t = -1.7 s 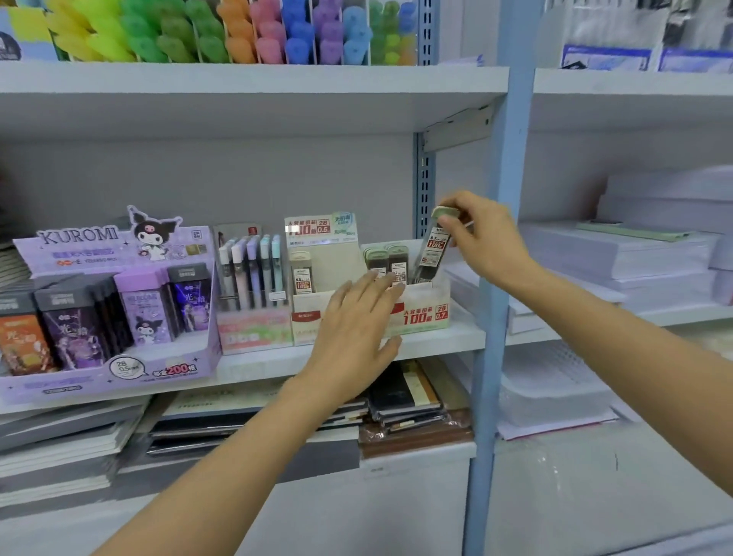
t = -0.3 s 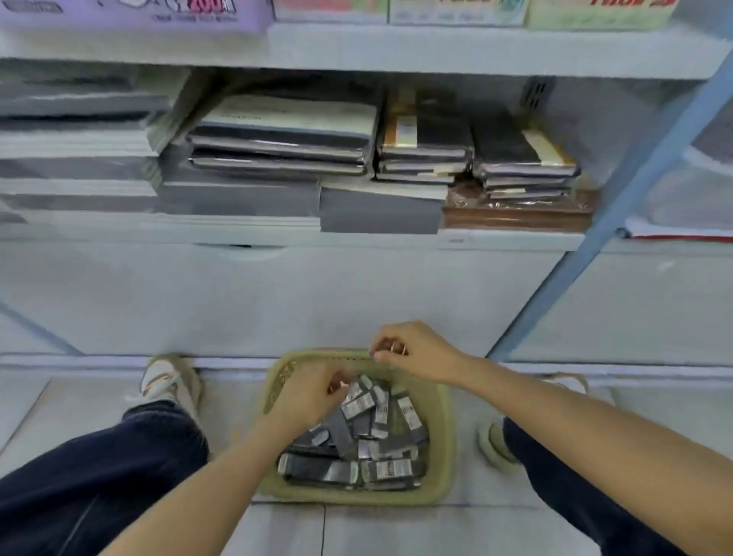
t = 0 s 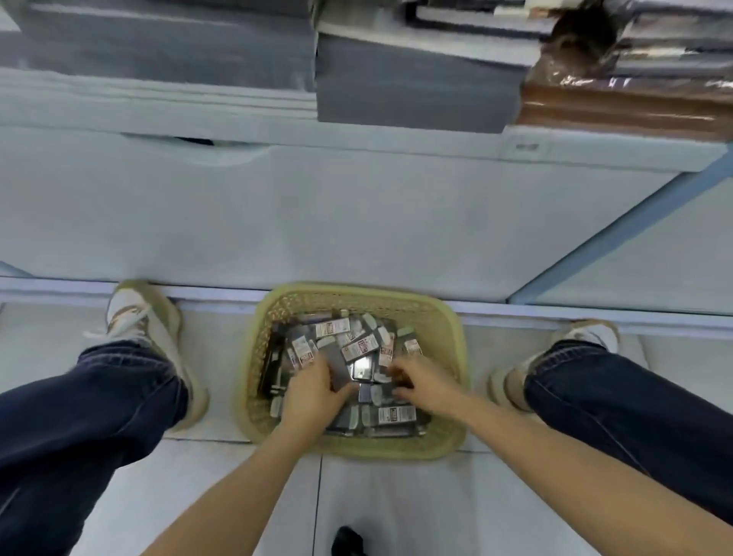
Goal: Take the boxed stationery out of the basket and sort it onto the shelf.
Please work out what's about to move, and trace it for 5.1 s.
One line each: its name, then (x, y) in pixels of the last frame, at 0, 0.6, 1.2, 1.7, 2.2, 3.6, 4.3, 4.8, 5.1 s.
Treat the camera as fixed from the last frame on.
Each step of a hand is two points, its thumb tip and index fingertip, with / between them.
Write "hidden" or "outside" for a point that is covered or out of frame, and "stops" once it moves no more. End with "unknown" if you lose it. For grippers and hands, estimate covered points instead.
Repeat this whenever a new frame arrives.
green-capped pencil lead case: (336, 367) (336, 360) (347, 349) (346, 365) (322, 369) (309, 303) (337, 273) (407, 258) outside
green-capped pencil lead case: hidden (391, 366) (367, 363) (357, 377) (332, 384) hidden hidden hidden hidden
green-capped pencil lead case: (392, 415) (392, 415) (392, 415) (392, 415) (392, 415) (387, 327) (395, 353) (398, 394) (435, 71)
cream-capped pencil lead case: hidden hidden (390, 403) (390, 403) hidden (398, 370) (433, 399) (516, 297) outside
left hand: (358, 381)/(332, 373) (331, 387)/(323, 368) (361, 369)/(361, 363) (366, 379)/(370, 372) (337, 388)/(341, 381) (361, 314)/(348, 308) (403, 294)/(377, 286) (478, 309)/(458, 287) outside
right hand: (390, 393)/(389, 374) (388, 352)/(389, 351) (369, 348)/(365, 330) (366, 354)/(359, 338) (402, 414)/(397, 396) (393, 328)/(399, 329) (409, 354)/(400, 348) (485, 238)/(498, 219) unknown

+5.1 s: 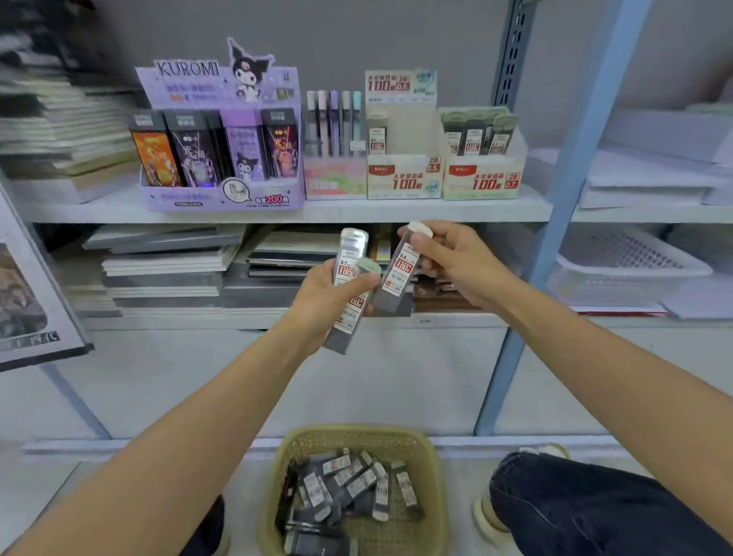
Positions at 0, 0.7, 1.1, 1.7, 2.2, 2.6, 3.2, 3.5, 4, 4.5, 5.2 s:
green-capped pencil lead case: (348, 264) (326, 134) (338, 143) (411, 156) (422, 162) (443, 145) (541, 80) (514, 92) (507, 103) (496, 128) (496, 128)
green-capped pencil lead case: hidden hidden hidden hidden (441, 160) (460, 139) (544, 86) (518, 96) (511, 107) hidden hidden
green-capped pencil lead case: (352, 308) (333, 169) (346, 178) (426, 153) (453, 165) (474, 144) (551, 88) (524, 97) (517, 109) (512, 111) (514, 128)
cream-capped pencil lead case: (401, 269) (397, 120) (402, 131) stops
left hand: (379, 274)/(372, 271) (349, 138)/(350, 142) (366, 152)/(366, 152) (421, 160)/(432, 156) (435, 157)/(444, 155) (470, 143)/(474, 142) (469, 180)/(481, 129) (462, 179)/(477, 136) (460, 185)/(477, 136) (462, 186)/(477, 133) (458, 195)/(474, 132)
right hand: (412, 237)/(398, 238) (393, 95)/(392, 80) (399, 92)/(395, 83) (436, 114)/(437, 109) (449, 142)/(445, 129) (471, 119)/(463, 108) (555, 60)/(558, 41) (525, 77)/(526, 57) (520, 86)/(516, 66) (511, 86)/(501, 74) (512, 116)/(512, 101)

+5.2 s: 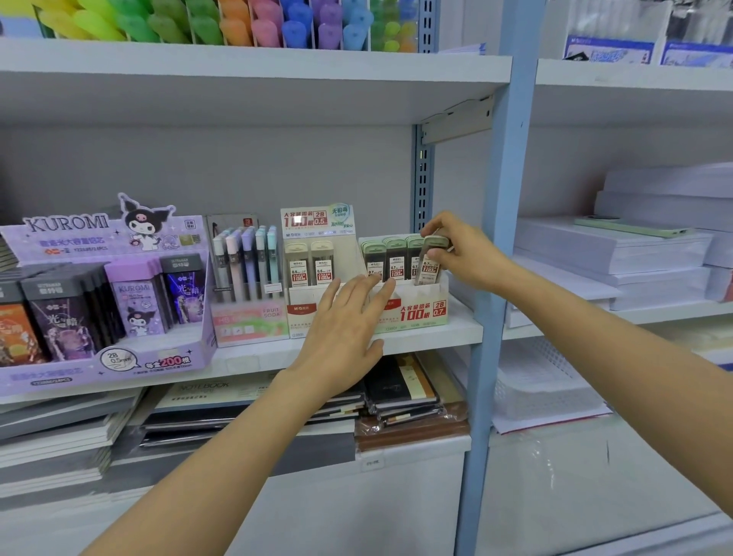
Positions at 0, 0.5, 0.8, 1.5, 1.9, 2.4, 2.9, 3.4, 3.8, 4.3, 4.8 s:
left hand: (386, 332)/(393, 270) (381, 335)/(391, 279) (301, 435)/(318, 412) outside outside outside outside outside outside outside outside
right hand: (427, 249)/(424, 235) (425, 257)/(422, 234) (350, 360)/(341, 356) outside outside outside outside outside outside outside (304, 528)/(314, 532)

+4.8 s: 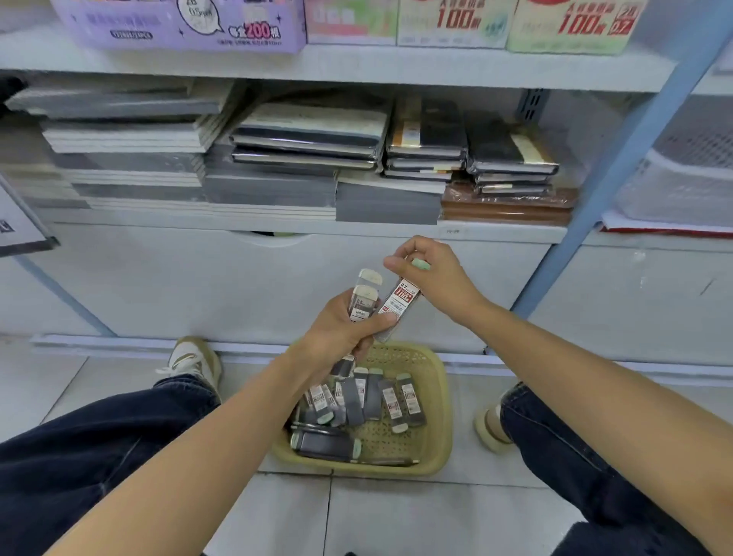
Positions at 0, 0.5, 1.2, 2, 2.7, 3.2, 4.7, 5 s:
cream-capped pencil lead case: (368, 287) (443, 97) outside outside outside outside hidden hidden
cream-capped pencil lead case: (360, 318) (430, 156) (486, 10) outside outside outside hidden hidden
green-capped pencil lead case: (400, 299) (546, 31) outside outside hidden hidden hidden hidden
green-capped pencil lead case: hidden hidden hidden hidden hidden hidden (330, 438) (361, 446)
left hand: (395, 314)/(382, 310) (449, 127)/(472, 109) outside outside (428, 20)/outside (427, 21)/outside (301, 403)/(282, 371) (326, 416)/(315, 383)
right hand: (385, 260)/(394, 265) outside outside outside outside outside (348, 425)/(351, 420) (370, 447)/(376, 424)

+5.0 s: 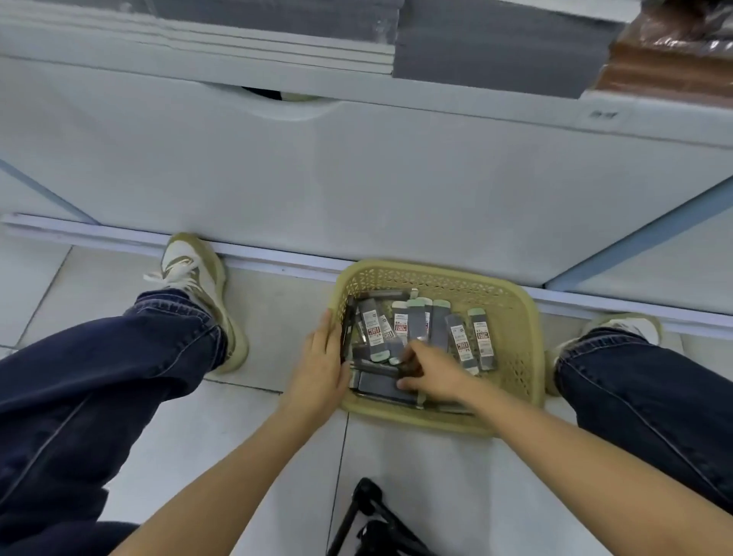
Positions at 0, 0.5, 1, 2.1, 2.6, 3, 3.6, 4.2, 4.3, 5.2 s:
green-capped pencil lead case: (385, 384) (401, 344) (341, 352) (365, 369) (339, 320) (322, 328) (338, 326) (347, 309) (353, 284) hidden
green-capped pencil lead case: hidden hidden (376, 369) (385, 306) (364, 339) (347, 351) (358, 338) (372, 320) (378, 300) hidden
green-capped pencil lead case: hidden hidden (398, 399) (398, 399) (398, 399) (387, 389) (379, 352) (396, 342) (404, 328) hidden
green-capped pencil lead case: hidden hidden hidden hidden hidden hidden (393, 320) (404, 307) (413, 283) hidden
left hand: (348, 355)/(336, 314) (368, 366)/(364, 325) (332, 350)/(345, 346) (376, 377)/(382, 365) (364, 327)/(370, 325) (348, 337)/(347, 339) (375, 330)/(369, 331) (389, 314)/(385, 309) (400, 292)/(392, 291) unknown
right hand: (395, 387)/(403, 360) (412, 335)/(408, 329) (392, 378)/(391, 355) (395, 312)/(397, 309) (365, 365)/(370, 341) (396, 398)/(396, 375) (381, 344)/(401, 330) (394, 315)/(388, 295) (404, 288)/(398, 271) unknown

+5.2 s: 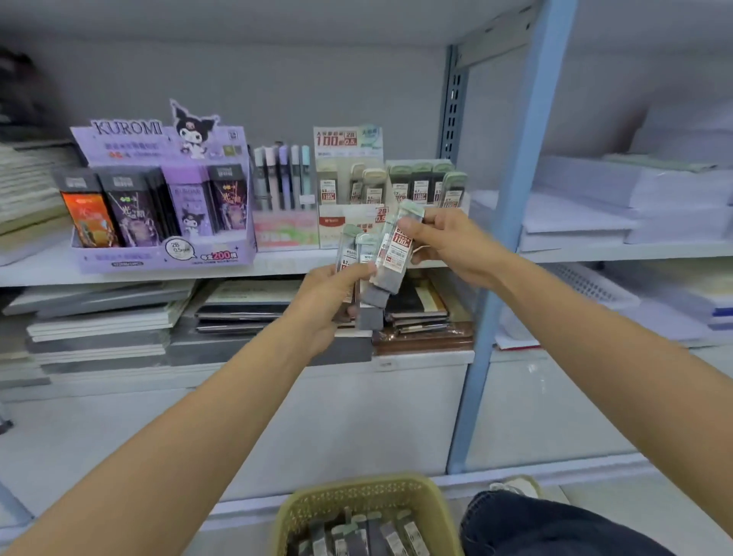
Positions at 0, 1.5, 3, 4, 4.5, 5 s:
green-capped pencil lead case: (347, 254) (345, 203) (354, 201) (437, 144) (428, 171) (421, 181)
green-capped pencil lead case: (366, 269) (368, 227) (382, 228) (450, 143) (435, 173) (426, 188)
green-capped pencil lead case: (397, 246) (452, 156) hidden hidden hidden hidden
left hand: (376, 266)/(375, 266) (372, 209)/(367, 214) (389, 212)/(380, 212) (381, 205)/(382, 181) (392, 239)/(403, 188) (392, 240)/(404, 189)
right hand: (398, 225)/(391, 233) (445, 137)/(440, 125) (386, 185)/(382, 176) (467, 105)/(461, 102) (438, 147)/(434, 143) (426, 175)/(423, 161)

